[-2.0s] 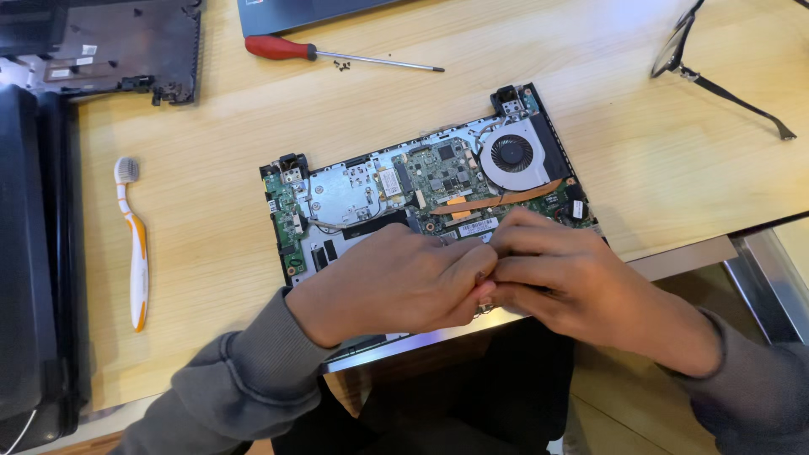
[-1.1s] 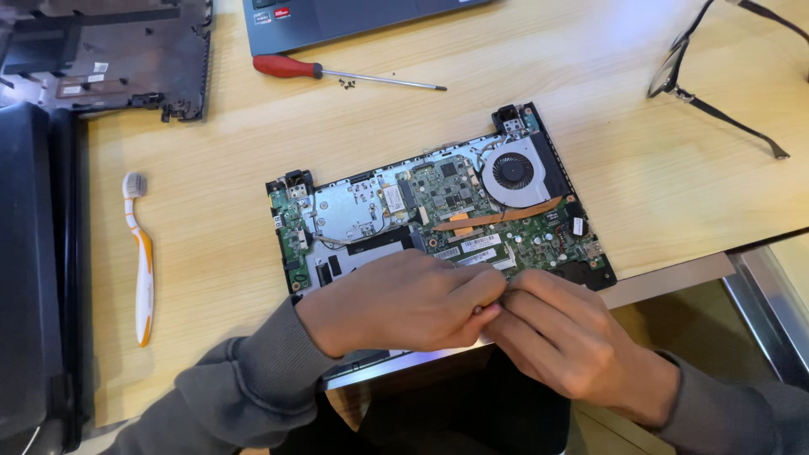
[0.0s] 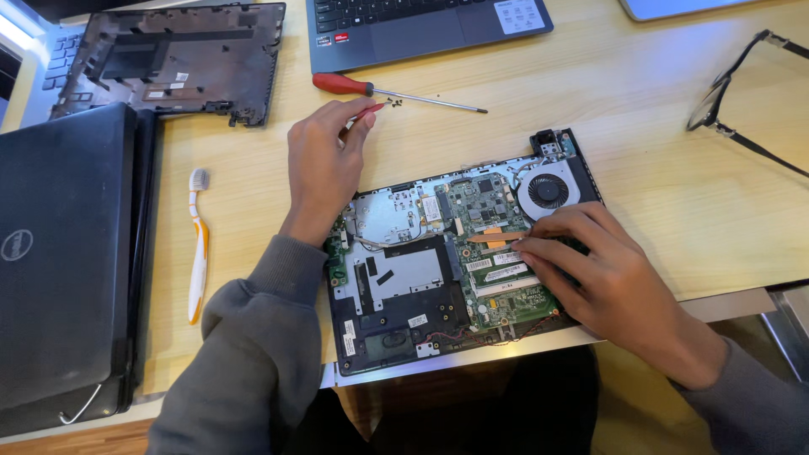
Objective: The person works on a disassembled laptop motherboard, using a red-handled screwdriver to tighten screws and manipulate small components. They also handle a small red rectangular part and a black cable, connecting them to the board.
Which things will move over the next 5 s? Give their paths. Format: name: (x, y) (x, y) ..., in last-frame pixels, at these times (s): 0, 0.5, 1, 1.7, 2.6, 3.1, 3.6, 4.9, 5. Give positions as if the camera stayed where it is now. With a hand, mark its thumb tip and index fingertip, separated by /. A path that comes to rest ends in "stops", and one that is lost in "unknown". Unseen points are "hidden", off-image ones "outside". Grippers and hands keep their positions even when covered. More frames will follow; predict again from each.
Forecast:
small red precision screwdriver: (367, 112) (379, 114) (378, 119) (373, 115) (376, 116) (369, 111) (360, 112) (348, 105) (348, 105)
left hand: (371, 115)/(375, 105) (380, 118)/(384, 111) (382, 122)/(387, 113) (373, 119)/(382, 113) (380, 119)/(384, 112) (371, 116)/(377, 106) (361, 113)/(368, 107) (352, 106)/(360, 99) (353, 107)/(360, 100)
right hand: (524, 259)/(522, 244) (525, 261)/(521, 244) (525, 260)/(523, 245) (526, 261)/(522, 247) (526, 261)/(523, 247) (524, 261)/(522, 246) (407, 112)/(412, 119) (415, 99)/(401, 106) (416, 100)/(405, 109)

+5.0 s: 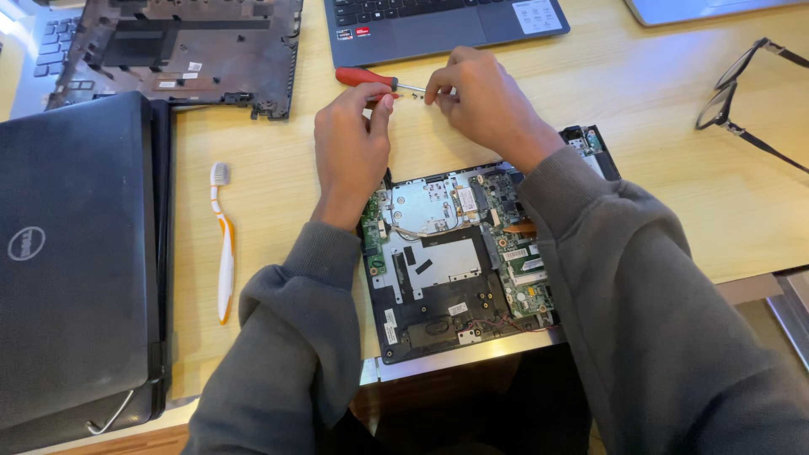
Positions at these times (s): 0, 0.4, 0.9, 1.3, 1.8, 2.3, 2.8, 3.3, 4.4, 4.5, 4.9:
small red precision screwdriver: (380, 97) (383, 98) (384, 97) (445, 114) (556, 264) (551, 259) (551, 259) (572, 260) (617, 264) (631, 265) (646, 272)
left hand: (387, 99)/(392, 93) (390, 98)/(393, 94) (390, 98)/(395, 93) (446, 113)/(447, 115) (563, 267)/(561, 267) (558, 265)/(559, 261) (558, 266)/(557, 260) (580, 267)/(580, 260) (622, 276)/(611, 275) (644, 272)/(630, 277) (641, 271)/(653, 277)
right hand: (442, 95)/(430, 104) (448, 95)/(430, 98) (445, 105)/(454, 112) (554, 213)/(557, 216) (601, 297)/(593, 293) (602, 304)/(598, 300) (596, 303)/(597, 301) (591, 302)/(583, 289) (599, 299)/(612, 299) (600, 294)/(612, 299) (613, 299)/(605, 293)

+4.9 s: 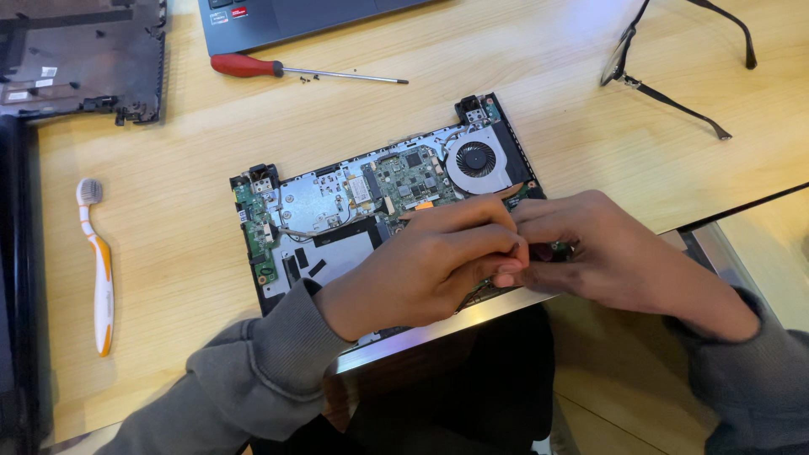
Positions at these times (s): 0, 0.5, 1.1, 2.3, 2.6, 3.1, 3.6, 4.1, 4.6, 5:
left hand: (507, 252)/(520, 257) (523, 266)/(543, 267) (520, 258)/(561, 232) (533, 279)/(533, 261) (505, 252)/(520, 271) (534, 274)/(527, 258) (518, 265)/(535, 266) (530, 276)/(494, 261) (520, 270)/(497, 266) (514, 277)/(492, 270)
right hand: (499, 280)/(493, 274) (494, 291)/(515, 281) (496, 280)/(531, 275) (497, 279)/(535, 271) (482, 279)/(526, 272) (509, 278)/(527, 274) (503, 275)/(548, 282) (508, 279)/(509, 273) (512, 261)/(512, 270) (506, 263)/(514, 277)

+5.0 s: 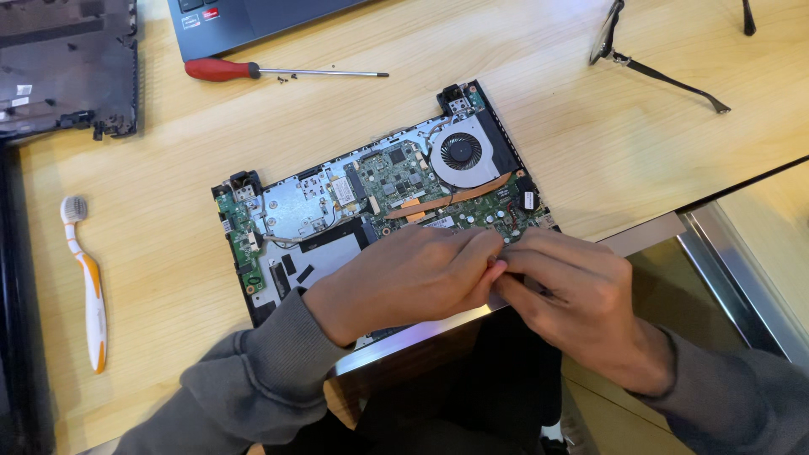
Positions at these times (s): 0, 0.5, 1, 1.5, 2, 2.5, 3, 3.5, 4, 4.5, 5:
small red precision screwdriver: hidden hidden hidden (430, 216) (402, 198) (239, 94) (237, 84) (243, 88) stops
left hand: (501, 272)/(479, 266) (518, 272)/(487, 264) (505, 273)/(483, 266) (446, 210)/(422, 235) (422, 191)/(397, 227) (225, 78)/(237, 115) (242, 81)/(248, 86) (246, 85)/(256, 88) (239, 87)/(251, 98) stops
right hand: (491, 259)/(500, 272) (504, 271)/(521, 277) (500, 275)/(509, 290) (516, 264)/(489, 246) (521, 291)/(481, 273) (512, 301)/(484, 269) (515, 310)/(483, 271) (522, 311)/(489, 281) (534, 297)/(490, 274) (529, 295)/(488, 276) (537, 294)/(491, 276)

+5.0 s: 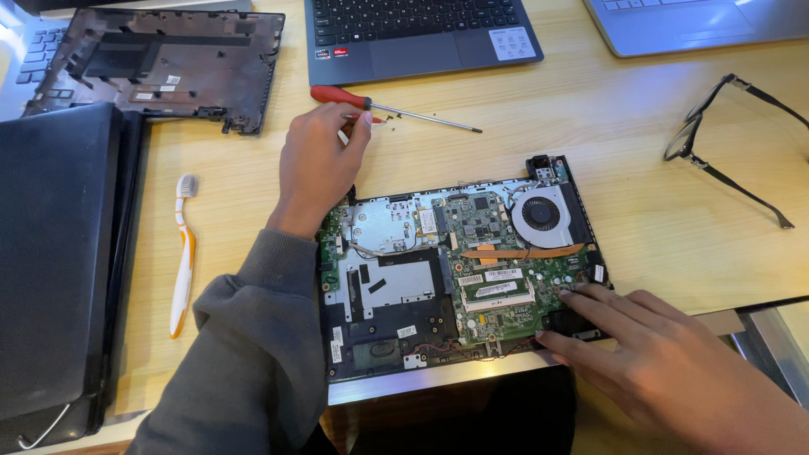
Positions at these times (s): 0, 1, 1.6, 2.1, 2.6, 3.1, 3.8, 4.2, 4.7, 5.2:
small red precision screwdriver: (365, 119) (375, 122) (373, 121) (388, 133) (450, 200) (460, 228) (505, 277) (495, 275) stops
left hand: (366, 115)/(368, 126) (371, 118)/(369, 133) (373, 117)/(371, 128) (388, 127)/(383, 143) (456, 193)/(443, 208) (470, 225)/(460, 239) (515, 282)/(509, 280) (503, 278)/(492, 282) stops
right hand: (589, 367)/(548, 337) (573, 372)/(545, 338) (571, 370)/(542, 339) (570, 366)/(546, 336) (590, 327)/(566, 309) (591, 317)/(570, 298) (573, 301)/(561, 271) (561, 309)/(546, 288) stops

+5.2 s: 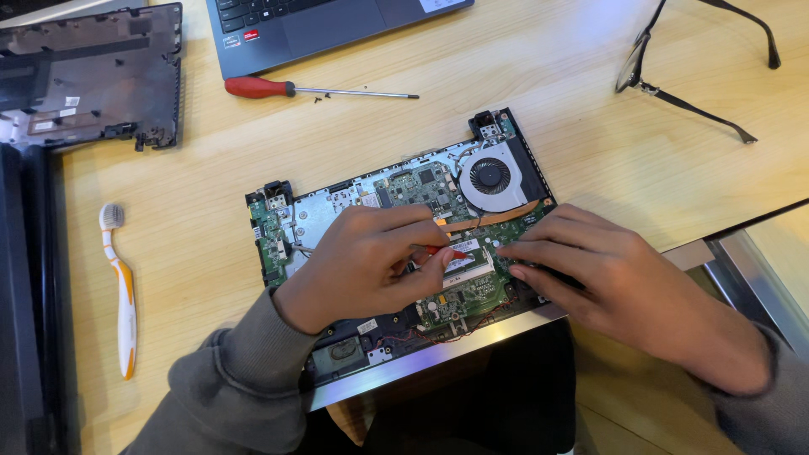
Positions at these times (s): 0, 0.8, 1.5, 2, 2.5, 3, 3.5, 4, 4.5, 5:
small red precision screwdriver: (445, 252) (451, 269) (454, 269) (495, 249) (598, 203) (593, 217) (599, 234) (598, 237) (601, 241) (605, 239)
left hand: (453, 252)/(442, 262) (459, 270)/(456, 274) (458, 271)/(459, 272) (507, 255)/(499, 264) (622, 214)/(595, 219) (615, 230)/(588, 236) (616, 245)/(594, 247) (612, 248)/(600, 248) (617, 253)/(602, 256) (616, 248)/(604, 255)
right hand: (516, 276)/(499, 258) (493, 299)/(484, 274) (495, 293)/(492, 278) (510, 278)/(513, 266) (566, 253)/(570, 247) (566, 261)/(566, 249) (570, 270)/(576, 257) (585, 269)/(578, 258) (576, 265)/(586, 272) (582, 264)/(584, 266)

